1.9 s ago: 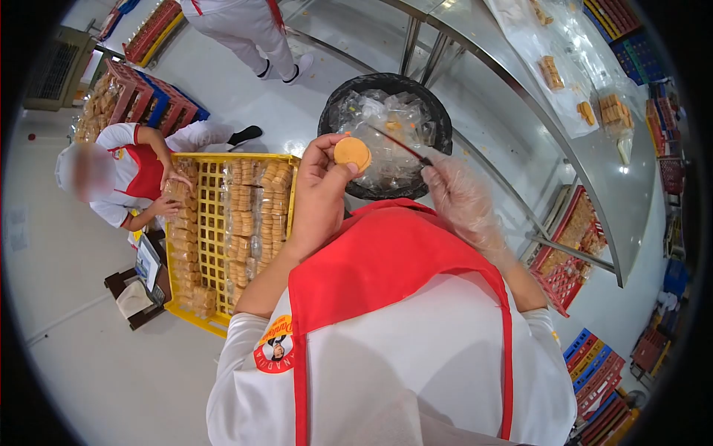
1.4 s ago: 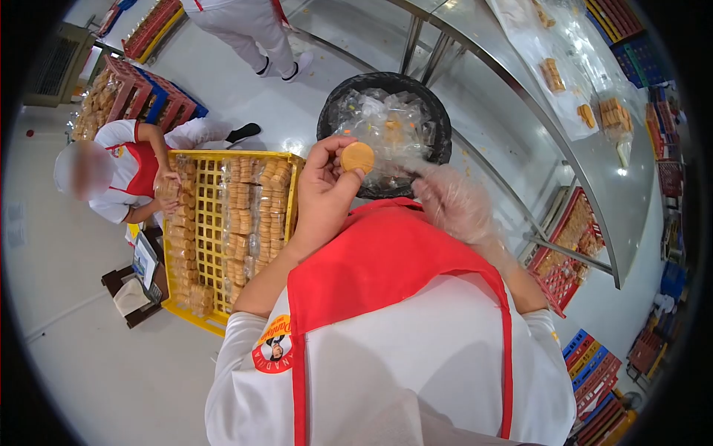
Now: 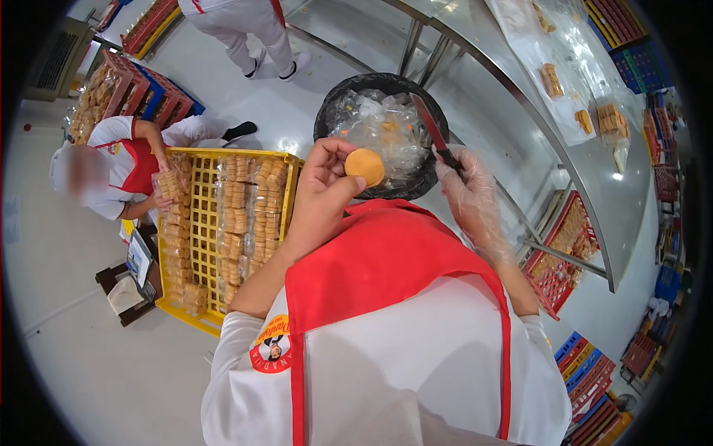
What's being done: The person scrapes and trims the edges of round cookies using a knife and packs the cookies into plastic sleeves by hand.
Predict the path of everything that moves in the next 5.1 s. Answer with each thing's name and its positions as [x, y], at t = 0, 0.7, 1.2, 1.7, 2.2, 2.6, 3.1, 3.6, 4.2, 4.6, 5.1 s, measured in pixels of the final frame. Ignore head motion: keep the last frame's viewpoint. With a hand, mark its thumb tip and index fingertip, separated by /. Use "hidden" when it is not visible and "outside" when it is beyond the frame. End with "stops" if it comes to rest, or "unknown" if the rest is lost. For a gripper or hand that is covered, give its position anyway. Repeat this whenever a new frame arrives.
black-handled knife: [436, 136] [419, 159] [443, 131] [418, 131] [393, 115] [410, 105] [378, 117] [380, 119] [402, 132] [406, 140] [443, 124]
stack of round cookies: [364, 167] [408, 167] [430, 138] [376, 129] [342, 124] [314, 119] [304, 123] [311, 130] [329, 129] [344, 127] [340, 124]
left hand: [360, 181]/[353, 147] [394, 177]/[398, 145] [434, 152]/[422, 117] [385, 148]/[367, 113] [351, 143]/[334, 108] [314, 137]/[310, 99] [306, 138]/[306, 105] [314, 149]/[312, 114] [333, 143]/[331, 111] [347, 142]/[346, 108] [341, 146]/[332, 101]
right hand: [440, 169]/[436, 150] [413, 189]/[410, 148] [444, 155]/[437, 119] [448, 146]/[429, 127] [424, 137]/[402, 116] [431, 129]/[424, 107] [405, 142]/[385, 121] [410, 135]/[390, 115] [426, 150]/[414, 132] [430, 153]/[421, 134] [461, 148]/[458, 127]

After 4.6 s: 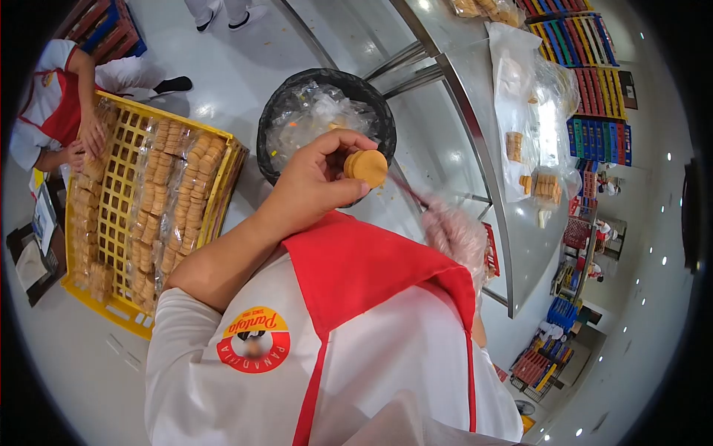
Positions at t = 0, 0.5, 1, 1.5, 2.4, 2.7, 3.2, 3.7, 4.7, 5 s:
black-handled knife: [412, 194] [437, 179] [410, 194] [437, 162] [388, 161] [427, 140] [427, 138] [426, 194] [403, 258] [420, 265]
stack of round cookies: [367, 168] [366, 165] [373, 170] [377, 169] [377, 186] [405, 174] [411, 173] [408, 211] hidden hidden
left hand: [366, 187]/[374, 147] [362, 191]/[364, 133] [370, 194]/[367, 139] [364, 197]/[362, 137] [368, 205]/[371, 142] [373, 203]/[366, 127] [379, 203]/[379, 139] [273, 236]/[273, 230] [247, 231]/[238, 233] [298, 225]/[288, 225]
right hand: [432, 215]/[430, 195] [446, 207]/[449, 187] [422, 211]/[417, 189] [443, 193]/[447, 175] [381, 202]/[382, 168] [436, 166]/[389, 171] [440, 163]/[392, 164] [411, 206]/[410, 209] [394, 263]/[398, 261] [415, 275]/[413, 278]

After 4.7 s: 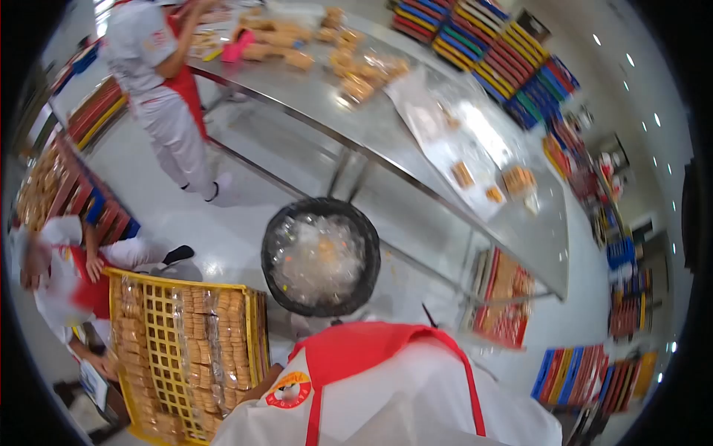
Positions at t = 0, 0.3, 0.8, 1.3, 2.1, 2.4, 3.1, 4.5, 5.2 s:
black-handled knife: [430, 318] [443, 315] [528, 279] [506, 199] [485, 182] [495, 178] [510, 200] stops
stack of round cookies: hidden hidden [514, 287] [496, 207] [478, 196] stops
clear plastic sleeve: hidden hidden hidden hidden hidden hidden hidden [470, 135] [457, 121]
left hand: [290, 355]/[284, 360] [330, 334]/[322, 338] [395, 330]/[385, 334] [380, 305]/[371, 310] [462, 165]/[462, 155] [453, 165]/[452, 155] [451, 168]/[451, 157] [472, 143]/[468, 141] [452, 107]/[452, 108]
right hand: [425, 326]/[428, 323] [442, 326]/[443, 329] [519, 286]/[520, 283] [504, 208]/[506, 198] [488, 190]/[483, 191] [498, 186]/[497, 183] [516, 208]/[517, 203] [535, 214]/[531, 217] [532, 214]/[527, 215]

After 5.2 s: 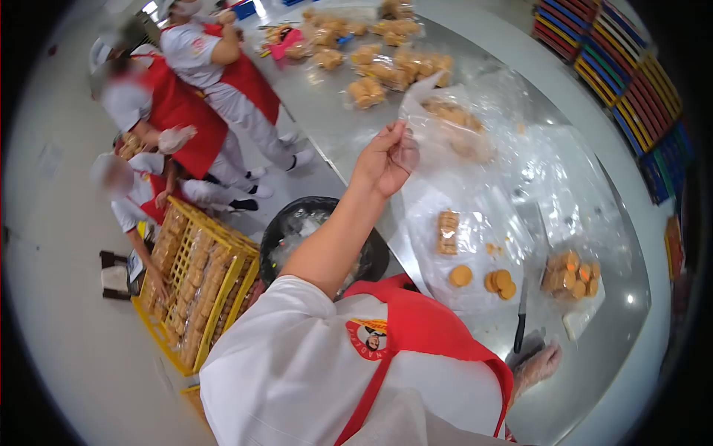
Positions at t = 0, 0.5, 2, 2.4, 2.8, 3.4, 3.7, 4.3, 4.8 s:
loose stack of round cookies: [500, 283] [500, 283] [500, 283] [497, 279] [492, 282] [525, 281] [489, 282] [501, 277] [534, 289]
clear plastic sleeve: [408, 147] [389, 162] [400, 162] [399, 168] [397, 169] [397, 171] [396, 170] [396, 168] [401, 172]
left hand: [397, 122]/[399, 124] [373, 149]/[375, 153] stops
right hand: [556, 343]/[553, 338] [558, 342]/[557, 338] [532, 311]/[537, 305] [490, 280]/[502, 277] [486, 288]/[499, 277] [515, 286]/[528, 278] [485, 289]/[494, 277] [492, 278]/[507, 265] [552, 301]/[534, 278]

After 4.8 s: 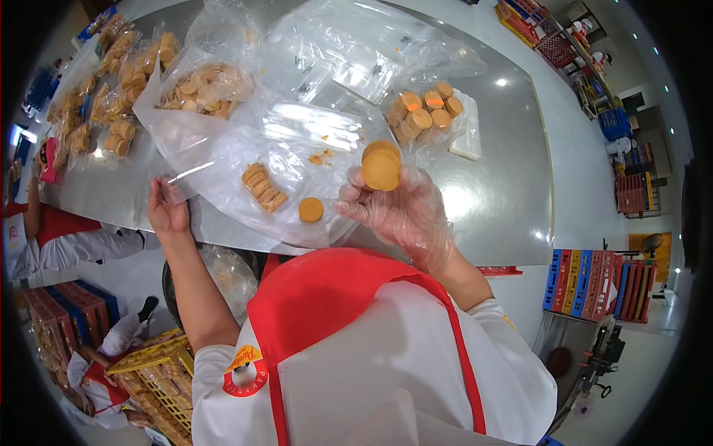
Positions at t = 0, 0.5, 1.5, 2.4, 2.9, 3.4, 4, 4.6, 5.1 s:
loose stack of round cookies: [381, 166] [350, 177] [370, 177] [371, 181] [379, 197] [371, 172] [386, 165] [369, 176] [333, 194]
clear plastic sleeve: [188, 175] [183, 178] [184, 180] [185, 178] [188, 180] [187, 182] [186, 180] [207, 220] [274, 314]
left hand: [152, 184]/[154, 180] [152, 185]/[156, 181] [153, 184]/[156, 179] [153, 184]/[157, 178] [153, 182]/[156, 178] [154, 182]/[157, 176] [153, 182]/[158, 174] [192, 189]/[181, 172] [330, 229]/[319, 175]
right hand: [406, 169]/[367, 161] [346, 193]/[356, 169] [366, 190]/[372, 171] [370, 193]/[370, 175] [392, 210]/[396, 176] [375, 184]/[373, 155] [396, 171]/[375, 146] [393, 188]/[355, 151] [354, 205]/[312, 178]

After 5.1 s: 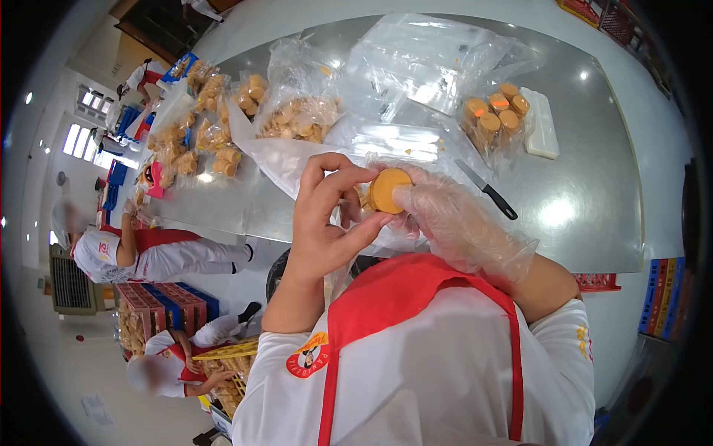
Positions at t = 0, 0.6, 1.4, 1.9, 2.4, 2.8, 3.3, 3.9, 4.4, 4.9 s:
stack of round cookies: [397, 216] [397, 216] [397, 216] [397, 216] [397, 216] [397, 216] [397, 216] [407, 218] [456, 165] [459, 173]
loose stack of round cookies: [391, 191] [394, 193] [393, 190] [432, 166] [448, 183] stops
clear plastic sleeve: [335, 281] hidden hidden hidden hidden hidden hidden [289, 293] [289, 308] [294, 300]
left hand: [387, 217]/[371, 173] [359, 201]/[354, 184] [375, 208]/[379, 196] [330, 203]/[316, 191] [279, 225]/[266, 219] [274, 235]/[265, 228] [266, 234]/[257, 230] [266, 252]/[255, 250] [266, 259]/[257, 257] [273, 251]/[263, 250]
right hand: [401, 195]/[376, 180] [409, 194]/[389, 179] [402, 187]/[384, 164] [433, 167]/[428, 146] [446, 180]/[444, 177] [448, 178]/[444, 172] [398, 220]/[395, 205] [393, 229]/[390, 214] [443, 187]/[446, 160] [440, 191]/[448, 164]

